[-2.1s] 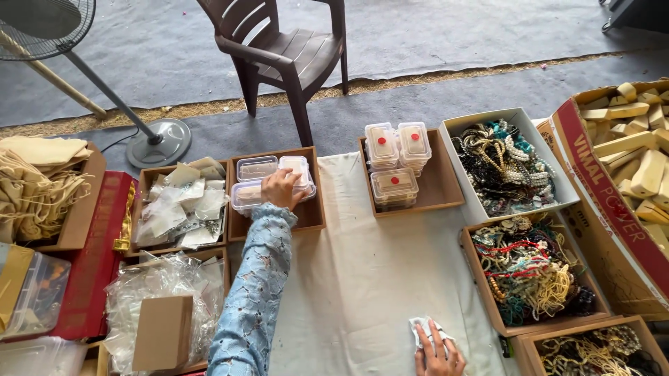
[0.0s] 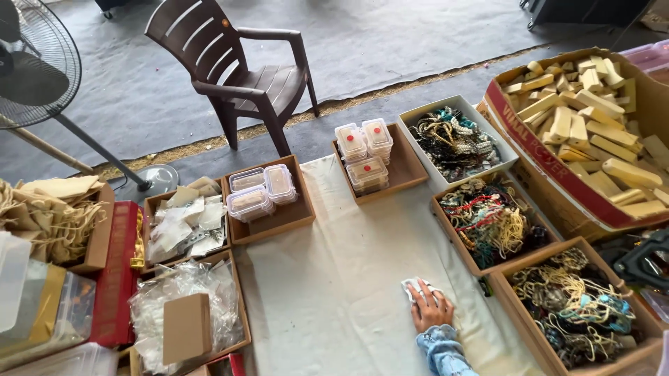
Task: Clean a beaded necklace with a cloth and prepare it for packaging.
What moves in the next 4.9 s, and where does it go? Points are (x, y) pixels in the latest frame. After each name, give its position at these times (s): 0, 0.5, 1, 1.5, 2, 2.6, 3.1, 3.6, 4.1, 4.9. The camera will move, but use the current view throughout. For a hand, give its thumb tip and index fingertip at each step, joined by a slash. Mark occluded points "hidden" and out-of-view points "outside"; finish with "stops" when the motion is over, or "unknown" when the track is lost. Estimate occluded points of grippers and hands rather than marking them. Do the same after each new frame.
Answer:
small white cloth: (416, 289) (412, 295) (404, 287) (380, 343) (325, 301) (323, 299) (323, 299) (316, 301) stops
right hand: (414, 306)/(409, 287) (412, 308)/(407, 290) (400, 314)/(395, 301) (375, 332)/(372, 324) (587, 336)/(585, 326) (558, 298)/(565, 291) (536, 333)/(537, 326) (539, 325)/(538, 315) (574, 309)/(574, 301) (595, 316)/(594, 307)

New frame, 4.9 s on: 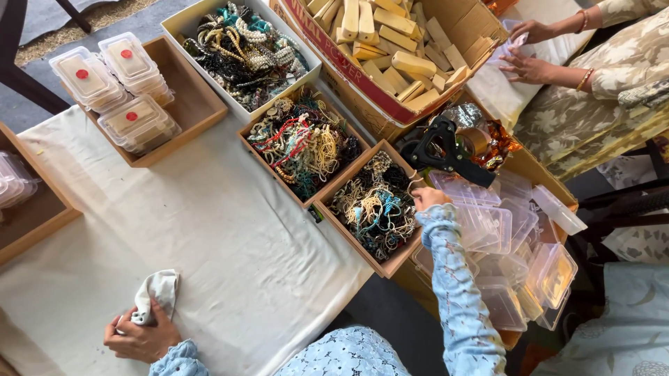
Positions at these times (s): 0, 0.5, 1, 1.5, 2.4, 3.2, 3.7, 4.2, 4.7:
small white cloth: (157, 294) (159, 296) (160, 293) (159, 291) (194, 308) stops
cream beaded necklace: (410, 190) (421, 189) (449, 182) (400, 188) (208, 307) (195, 315) (194, 304) (194, 309) (189, 311)
left hand: (155, 308)/(139, 319) (155, 304)/(141, 320) (155, 302)/(142, 317) (159, 299)/(146, 313) (196, 337)/(188, 331) (178, 320)/(183, 300) (181, 324)/(176, 307) (178, 337)/(167, 323) (159, 338)/(153, 335)
right hand: (415, 197)/(414, 190) (440, 185)/(442, 178) (492, 166)/(498, 156) (430, 173)/(430, 160) (224, 283)/(216, 272) (203, 301)/(192, 295) (212, 293)/(212, 297) (208, 292)/(202, 293) (222, 285)/(213, 286)

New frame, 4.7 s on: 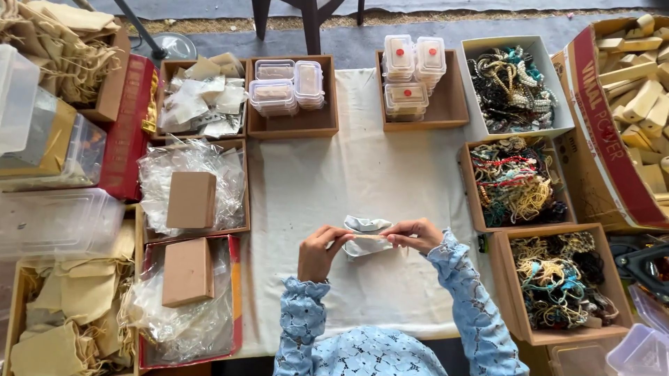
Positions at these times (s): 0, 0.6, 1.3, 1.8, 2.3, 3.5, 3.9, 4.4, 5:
small white cloth: (367, 236) (367, 236) (367, 236) (350, 239) (392, 242) (331, 226) (357, 192) (377, 205) (343, 220)
cream beaded necklace: (367, 237) (367, 232) (357, 217) (352, 215) (354, 218) (358, 208) (345, 224) (359, 223) (368, 217)
left hand: (351, 236)/(349, 232) (322, 231)/(321, 227) (311, 233)/(312, 230) (315, 231)/(313, 231) (320, 236)/(314, 234) (327, 244)/(323, 240) (327, 240)/(324, 237) stops
right hand: (390, 238)/(381, 235) (418, 232)/(412, 226) (403, 203)/(401, 197) (358, 233)/(370, 221) (403, 254)/(394, 241) (348, 235)/(336, 227) (378, 204)/(365, 191) (385, 226)/(378, 213) (354, 237)/(341, 223)

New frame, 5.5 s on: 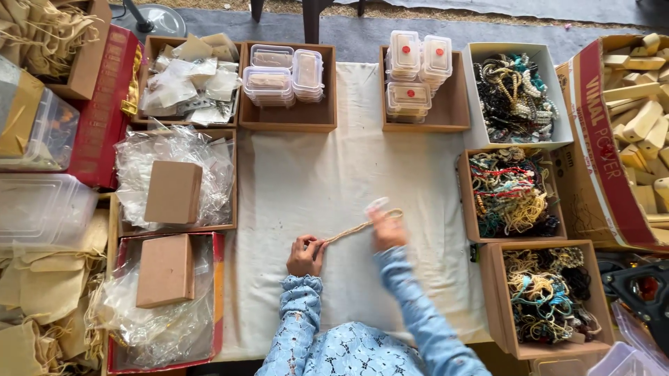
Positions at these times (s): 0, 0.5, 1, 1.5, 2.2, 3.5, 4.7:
small white cloth: (376, 209) (406, 207) (402, 213) (402, 219) (424, 209) (399, 215) (397, 218)
right hand: (382, 226)/(371, 209) (404, 221)/(395, 207) (406, 227)/(393, 212) (401, 222)/(399, 211) (414, 218)/(418, 203) (407, 233)/(394, 219) (409, 231)/(398, 215)

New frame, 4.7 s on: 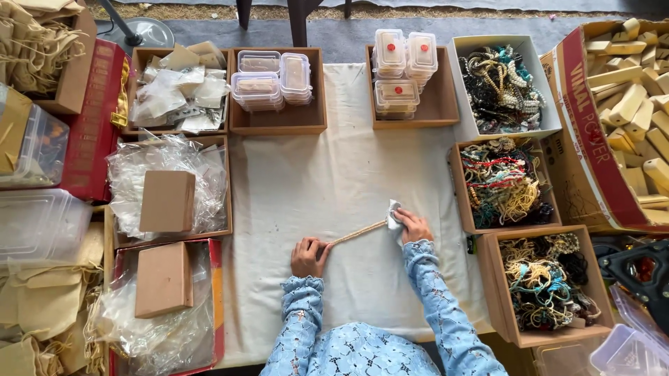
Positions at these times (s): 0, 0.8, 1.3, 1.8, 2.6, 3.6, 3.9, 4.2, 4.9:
small white cloth: (394, 214) (369, 228) (338, 236) (399, 223) (379, 221) (372, 227) (387, 213) (353, 229) (400, 213)
right hand: (406, 226)/(394, 211) (379, 239)/(365, 229) (348, 254)/(333, 240) (409, 227)/(402, 215) (390, 226)/(387, 215) (388, 241)/(372, 227) (397, 229)/(388, 216) (368, 247)/(354, 233) (407, 222)/(400, 213)

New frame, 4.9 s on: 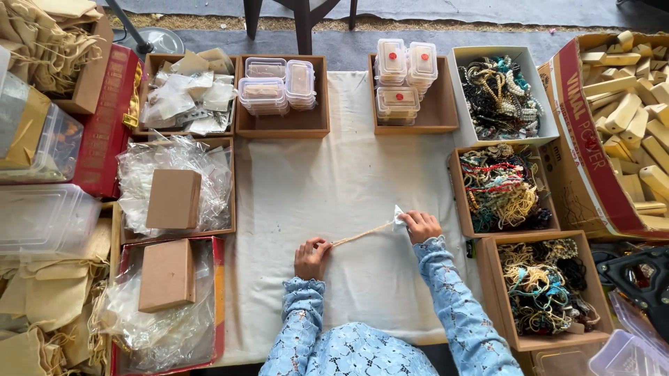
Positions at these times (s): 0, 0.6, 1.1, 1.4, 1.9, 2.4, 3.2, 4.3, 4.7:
small white cloth: (399, 216) (339, 244) (384, 221) (354, 233) (337, 245) (396, 227) (370, 228) (398, 227) (414, 220)
right hand: (406, 225)/(399, 216) (348, 261)/(333, 246) (389, 234)/(382, 221) (362, 252)/(352, 235) (348, 261)/(334, 245) (406, 239)/(400, 214) (376, 238)/(374, 225) (404, 234)/(397, 221) (417, 224)/(420, 207)

